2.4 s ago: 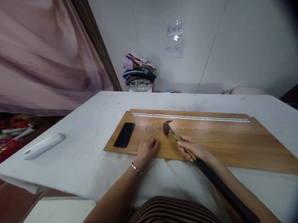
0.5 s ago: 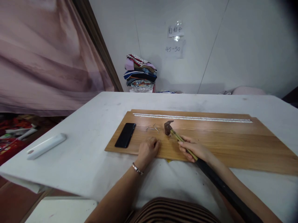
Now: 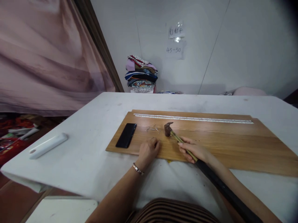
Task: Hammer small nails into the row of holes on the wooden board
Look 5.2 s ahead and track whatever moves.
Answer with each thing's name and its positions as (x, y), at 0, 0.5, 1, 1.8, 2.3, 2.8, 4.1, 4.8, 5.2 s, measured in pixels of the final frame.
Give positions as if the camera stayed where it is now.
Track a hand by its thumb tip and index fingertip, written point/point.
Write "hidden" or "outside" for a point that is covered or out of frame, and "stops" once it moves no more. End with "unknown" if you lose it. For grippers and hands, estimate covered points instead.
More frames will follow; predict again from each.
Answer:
right hand: (178, 144)/(178, 145) (178, 144)/(177, 144) (178, 143)/(177, 142) (178, 144)/(177, 144) (178, 144)/(175, 142) stops

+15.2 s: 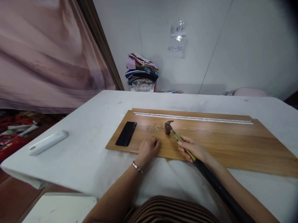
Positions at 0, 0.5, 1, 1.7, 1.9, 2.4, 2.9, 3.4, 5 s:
claw hammer with yellow and black handle: (197, 162) (197, 162) (196, 162) (196, 162) (197, 163) (196, 162) (194, 159) (174, 134) (141, 159)
left hand: (159, 140)/(156, 146) (159, 140)/(156, 146) (159, 140)/(156, 146) (159, 140)/(156, 146) (159, 140)/(156, 146) (158, 140)/(156, 146) (183, 124)/(184, 130) (183, 107)/(184, 109) (163, 134)/(161, 142)
right hand: (177, 142)/(176, 142) (178, 142)/(176, 141) (177, 142)/(177, 143) (177, 143)/(175, 141) (177, 143)/(175, 142) (177, 142)/(176, 142) (183, 136)/(178, 127) (188, 131)/(189, 120) (169, 157)/(162, 154)

